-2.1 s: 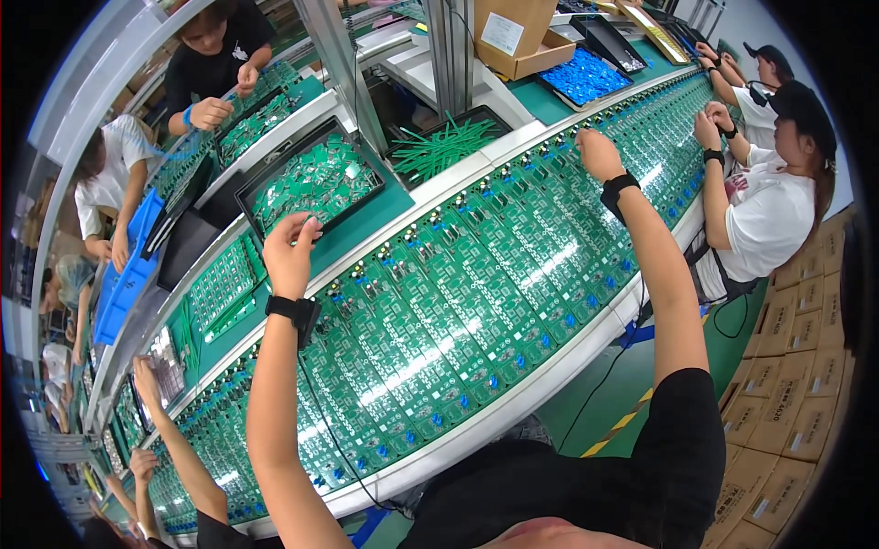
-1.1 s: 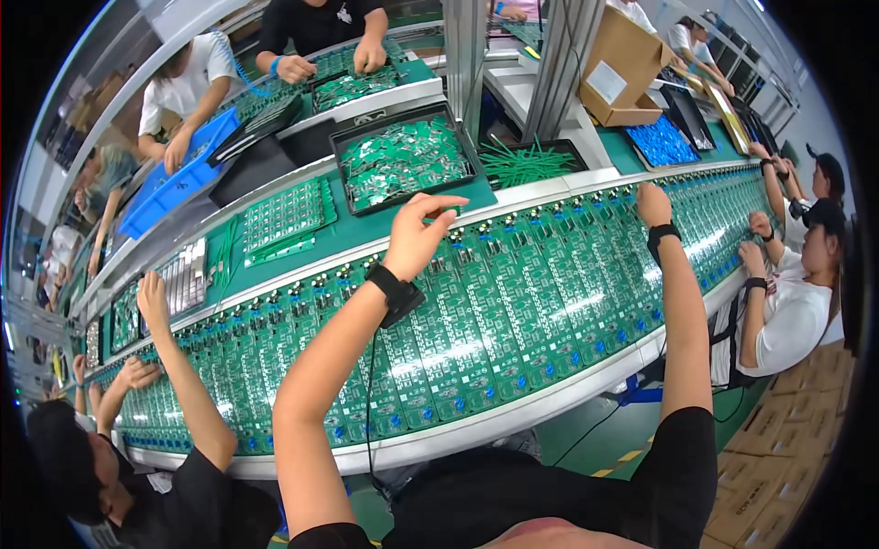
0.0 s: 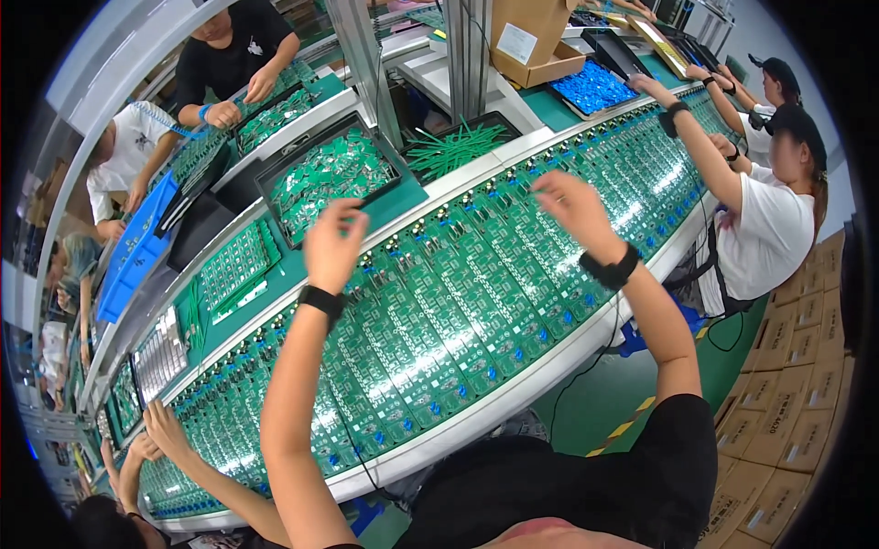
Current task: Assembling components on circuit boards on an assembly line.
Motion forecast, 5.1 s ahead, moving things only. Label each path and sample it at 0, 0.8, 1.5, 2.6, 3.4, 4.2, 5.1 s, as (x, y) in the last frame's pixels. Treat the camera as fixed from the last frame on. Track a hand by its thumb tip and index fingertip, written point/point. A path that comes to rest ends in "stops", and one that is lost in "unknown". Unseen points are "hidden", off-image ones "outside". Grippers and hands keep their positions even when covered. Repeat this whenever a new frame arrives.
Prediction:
small green circuit board: (536, 192) (588, 157) (588, 158) (571, 147) (581, 153) (576, 152) hidden
small green circuit board: hidden hidden hidden (312, 218) (323, 218) (367, 224) (412, 225)
left hand: (364, 219)/(358, 203) (322, 219)/(315, 220) (315, 213)/(310, 214) (312, 219)/(315, 211) (322, 224)/(318, 213) (375, 232)/(370, 212) (415, 229)/(406, 213)
right hand: (543, 201)/(538, 187) (589, 161)/(592, 158) (587, 163)/(589, 160) (577, 156)/(577, 152) (586, 162)/(583, 160) (579, 165)/(575, 152) (524, 216)/(520, 201)

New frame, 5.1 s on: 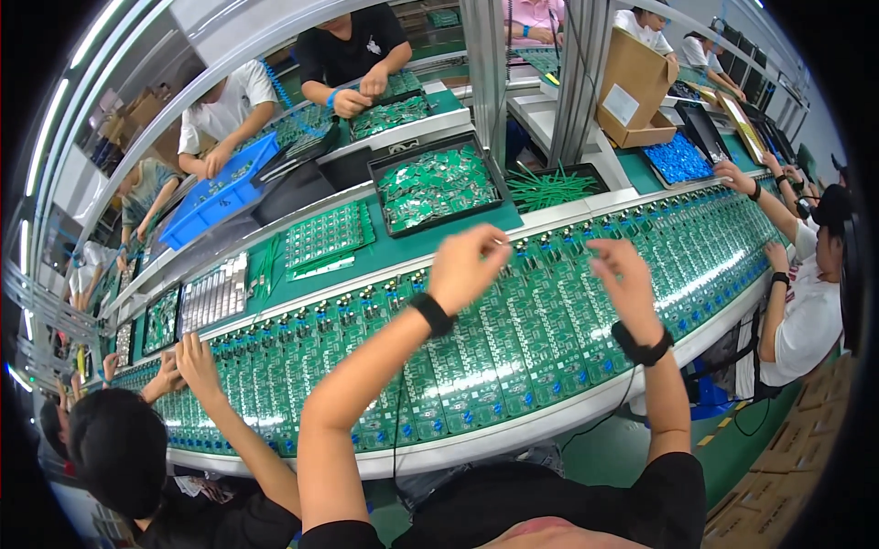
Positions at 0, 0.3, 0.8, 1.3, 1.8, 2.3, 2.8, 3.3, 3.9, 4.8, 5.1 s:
small green circuit board: (500, 244) (673, 233) (670, 219) (667, 212) (662, 208) (660, 206) hidden hidden hidden hidden hidden
small green circuit board: hidden hidden hidden (424, 189) (468, 206) (509, 225) (541, 230) (569, 234) (662, 207) stops
left hand: (501, 249)/(497, 233) (463, 206)/(453, 195) (453, 207)/(442, 195) (431, 189)/(425, 181) (470, 208)/(467, 202) (508, 229)/(505, 223) (542, 233)/(543, 234) (560, 235)/(562, 237) (473, 208)/(469, 195) (431, 208)/(431, 199) (424, 202)/(422, 188)
right hand: (597, 263)/(597, 248) (672, 234)/(675, 228) (674, 220)/(670, 219) (670, 217)/(666, 215) (666, 216)/(664, 213) (665, 213)/(664, 210) (548, 245)/(544, 219) (580, 234)/(575, 227) (657, 215)/(658, 205) (661, 221)/(664, 216) (660, 221)/(662, 216)

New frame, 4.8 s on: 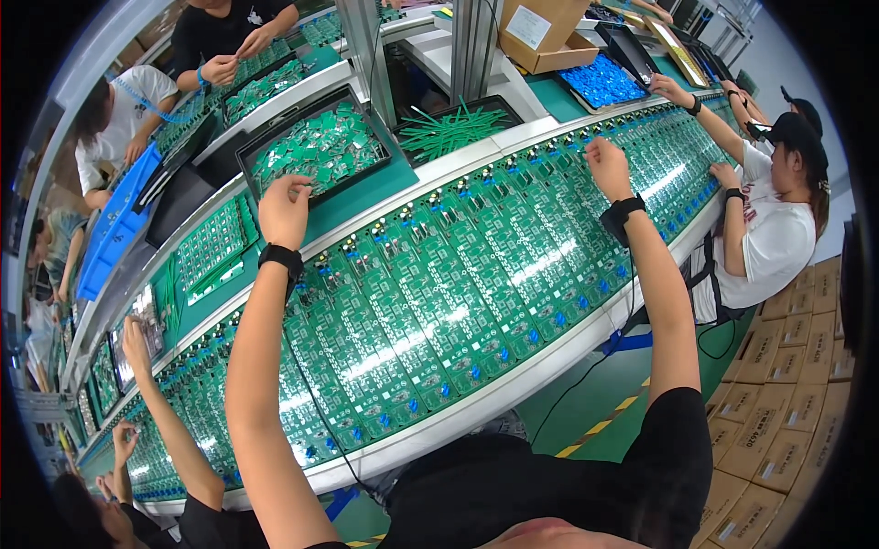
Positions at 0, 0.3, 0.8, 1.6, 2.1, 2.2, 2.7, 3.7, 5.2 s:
small green circuit board: (301, 188) (291, 179) (307, 172) (414, 195) (610, 156) (606, 155) (603, 145) (598, 138) hidden
small green circuit board: hidden hidden hidden hidden hidden hidden hidden (317, 177) (564, 167)
left hand: (307, 190)/(306, 180) (298, 185)/(293, 170) (317, 178)/(304, 159) (403, 183)/(409, 179) (313, 191)/(304, 191) (315, 189)/(305, 191) (317, 184)/(305, 185) (320, 178)/(319, 169) (371, 183)/(371, 180)
right hand: (588, 155)/(590, 150) (586, 155)/(588, 150) (583, 147)/(581, 144) (504, 184)/(498, 173) (608, 156)/(607, 149) (606, 156)/(605, 149) (603, 149)/(604, 143) (601, 142)/(599, 143) (562, 169)/(559, 158)

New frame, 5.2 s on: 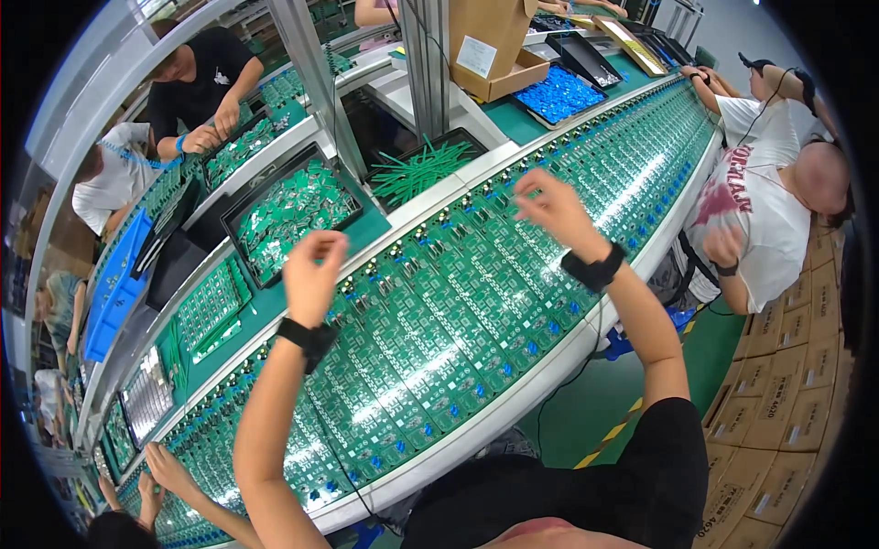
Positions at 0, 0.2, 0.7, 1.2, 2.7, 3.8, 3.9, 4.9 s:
small green circuit board: (521, 198) (578, 174) (566, 163) (562, 162) (559, 158) hidden hidden hidden
small green circuit board: hidden hidden hidden hidden (293, 255) (359, 204) (368, 202) (572, 151)
left hand: (338, 243)/(339, 240) (292, 247)/(285, 247) (300, 252)/(291, 254) (302, 253)/(292, 255) (303, 251)/(292, 253) (340, 197)/(349, 203) (349, 198)/(357, 203) (298, 235)/(287, 239)
right hand: (518, 201)/(515, 190) (575, 179)/(576, 169) (566, 170)/(566, 163) (561, 168)/(565, 165) (560, 161)/(564, 161) (426, 222)/(421, 207) (415, 218)/(410, 204) (573, 155)/(572, 151)

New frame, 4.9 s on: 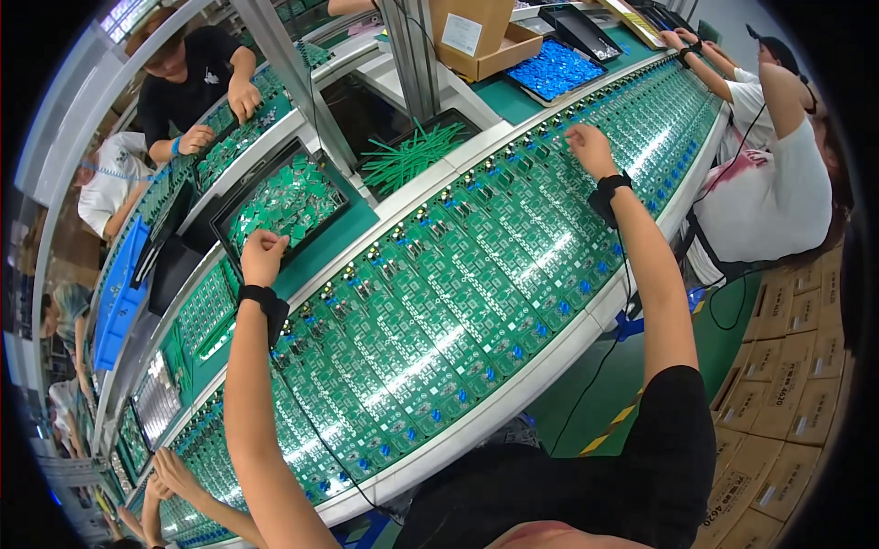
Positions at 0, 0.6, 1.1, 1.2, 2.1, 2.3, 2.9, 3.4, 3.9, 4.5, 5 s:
small green circuit board: (569, 135) (565, 129) (559, 125) (554, 123) hidden hidden hidden hidden hidden hidden hidden
small green circuit board: hidden (262, 242) (296, 236) (294, 239) (352, 258) (375, 256) (447, 229) (591, 150) (564, 131) stops
left hand: (286, 237)/(275, 240) (269, 237)/(262, 246) (297, 234)/(296, 230) (298, 239)/(295, 233) (350, 261)/(347, 255) (368, 263)/(364, 256) (368, 262)/(368, 257) (283, 246)/(275, 240) (286, 252)/(279, 250) (276, 253)/(271, 255) (258, 244)/(257, 248)
right hand: (570, 139)/(569, 135) (571, 134)/(565, 132) (565, 132)/(559, 129) (562, 131)/(557, 129) (416, 213)/(420, 188) (375, 282)/(387, 255) (468, 229)/(445, 221) (587, 152)/(584, 147) (569, 136)/(564, 131) stops

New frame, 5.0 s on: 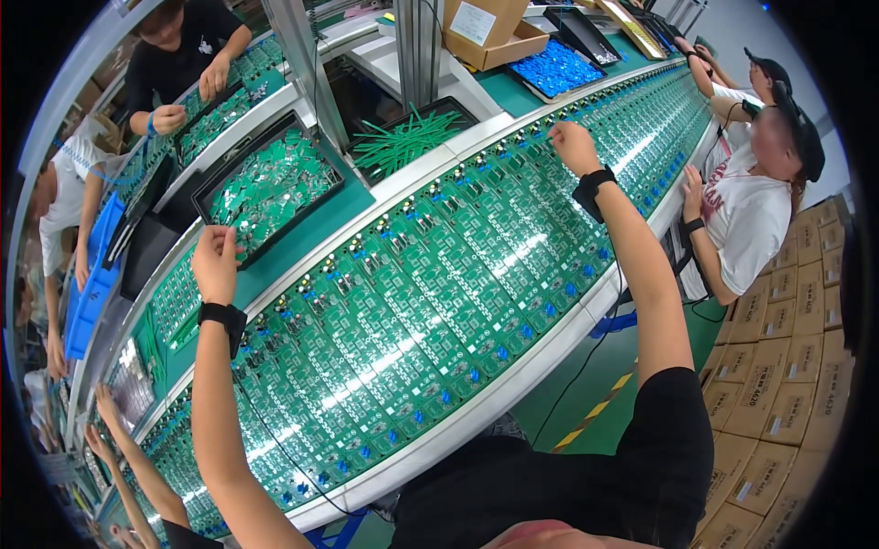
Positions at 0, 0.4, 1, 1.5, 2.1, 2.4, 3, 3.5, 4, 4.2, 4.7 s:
small green circuit board: (227, 236) (235, 238) (342, 229) (497, 160) (574, 129) (570, 126) (570, 126) (569, 127) (561, 121) (560, 121) hidden
small green circuit board: hidden hidden hidden hidden hidden hidden (245, 220) (244, 228) (244, 238) (253, 237) (364, 230)
left hand: (232, 229)/(230, 234) (238, 234)/(236, 232) (337, 236)/(335, 223) (338, 232)/(334, 220) (259, 237)/(247, 234) (257, 231)/(241, 223) (251, 213)/(241, 222) (237, 218)/(238, 224) (232, 222)/(235, 223) (241, 226)/(244, 226) (354, 234)/(357, 236)
right hand: (556, 138)/(552, 135) (553, 136)/(548, 136) (465, 158)/(466, 161) (506, 166)/(495, 157) (577, 131)/(574, 128) (574, 130)/(572, 128) (574, 129)/(571, 127) (573, 129)/(568, 129) (567, 129)/(564, 125) (563, 129)/(561, 126) (501, 144)/(501, 137)

